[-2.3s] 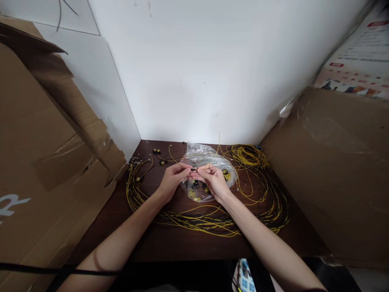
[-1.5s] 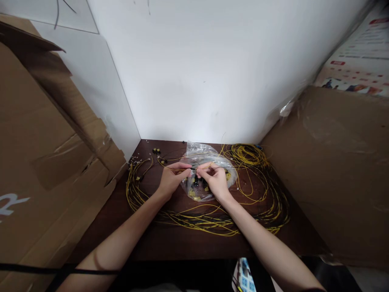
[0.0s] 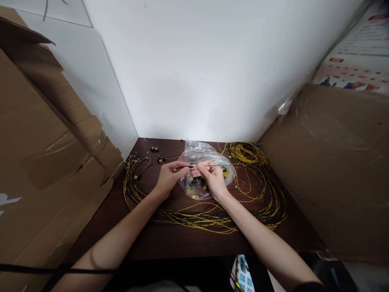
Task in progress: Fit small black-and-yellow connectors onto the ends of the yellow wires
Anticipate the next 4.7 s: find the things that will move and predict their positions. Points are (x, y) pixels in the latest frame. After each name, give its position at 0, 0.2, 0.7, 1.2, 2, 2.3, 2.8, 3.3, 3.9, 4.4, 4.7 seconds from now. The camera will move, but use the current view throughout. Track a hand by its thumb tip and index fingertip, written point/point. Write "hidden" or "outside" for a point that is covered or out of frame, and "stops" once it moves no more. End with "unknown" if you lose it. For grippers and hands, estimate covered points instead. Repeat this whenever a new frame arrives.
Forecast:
thin yellow wire: (209, 165) (209, 165) (208, 164) (209, 163) (209, 164) (207, 166) (206, 171) (206, 175) (216, 180) (219, 181) (219, 185)
right hand: (198, 164)/(198, 165) (195, 168)/(195, 165) (198, 164)/(199, 164) (200, 163)/(202, 164) (197, 165)/(199, 165) (193, 169)/(195, 168) (191, 171)/(192, 171) (192, 173)/(187, 173) (195, 169)/(194, 168) (195, 170)/(193, 172) (194, 171)/(194, 172)

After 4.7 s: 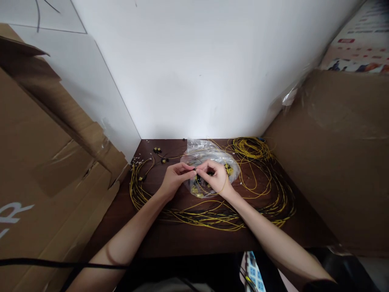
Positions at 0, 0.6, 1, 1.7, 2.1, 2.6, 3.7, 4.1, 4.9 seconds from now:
thin yellow wire: (222, 183) (212, 191) (211, 191) (212, 193) (213, 193) (212, 195) (213, 198) (210, 201) (205, 206)
right hand: (197, 170)/(197, 171) (196, 178)/(195, 176) (197, 178)/(195, 178) (200, 182)/(197, 179) (202, 178)/(198, 178) (203, 177)/(198, 178) (206, 172)/(204, 171) (207, 170)/(204, 170) (207, 169)/(198, 164)

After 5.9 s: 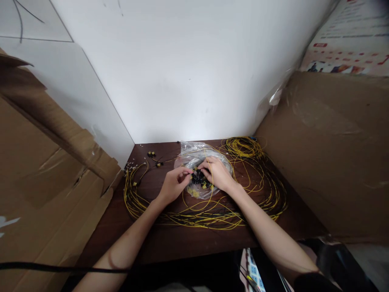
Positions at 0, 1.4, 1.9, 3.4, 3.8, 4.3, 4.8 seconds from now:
black-and-yellow connector: hidden hidden hidden (193, 168) (192, 169) (191, 171) (191, 176)
right hand: (203, 170)/(198, 170) (203, 181)/(202, 181) (203, 182)/(205, 179) (194, 172)/(195, 167) (193, 173)/(194, 168) (192, 173)/(193, 169) (191, 178)/(195, 178)

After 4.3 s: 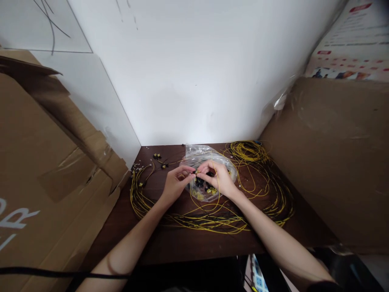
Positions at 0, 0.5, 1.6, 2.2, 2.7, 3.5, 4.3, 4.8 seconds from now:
thin yellow wire: (207, 212) (209, 213) (213, 213) (212, 212) (217, 215) (218, 217) stops
right hand: (198, 175)/(198, 171) (196, 179)/(200, 180) (206, 166)/(203, 165) (205, 179)/(201, 178) (205, 173)/(203, 173) (200, 172)/(199, 170) stops

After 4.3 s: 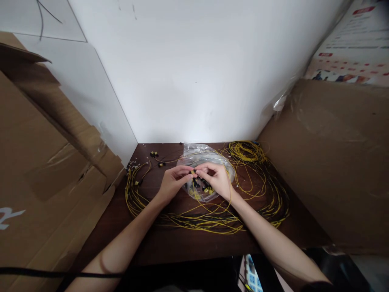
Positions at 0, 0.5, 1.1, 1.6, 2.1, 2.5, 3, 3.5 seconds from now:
thin yellow wire: (216, 217) (216, 219) (217, 218) (217, 212) (216, 211) (217, 211) (216, 211) (204, 161)
left hand: (195, 176)/(194, 170) (195, 177)/(195, 169) (196, 180)/(198, 170) (195, 179)/(194, 171) (194, 177)/(193, 172) (193, 177)/(194, 172) (195, 179)/(195, 181) (175, 164)/(177, 165)
right hand: (197, 172)/(194, 170) (196, 172)/(194, 171) (195, 173)/(199, 173) (197, 171)/(196, 177) (195, 177)/(194, 183) (194, 179)/(193, 185) (194, 180)/(195, 186) (231, 159)/(225, 165)

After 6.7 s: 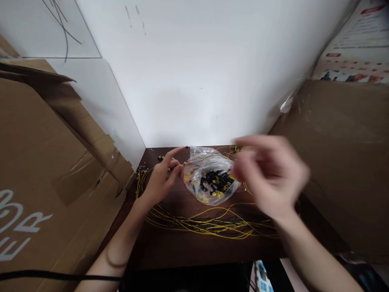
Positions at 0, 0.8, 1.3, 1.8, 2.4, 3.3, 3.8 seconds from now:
thin yellow wire: (210, 159) (205, 164) (257, 154) (236, 138) (201, 188) (213, 174) (224, 173)
left hand: (182, 166)/(184, 149) (186, 182)/(190, 188) (188, 187)/(191, 196) (191, 190)/(193, 200) (191, 191)/(190, 201) (191, 193)/(195, 201) (190, 182)/(192, 188)
right hand: (223, 163)/(216, 148) (222, 154)/(221, 155) (320, 128)/(316, 133) unknown

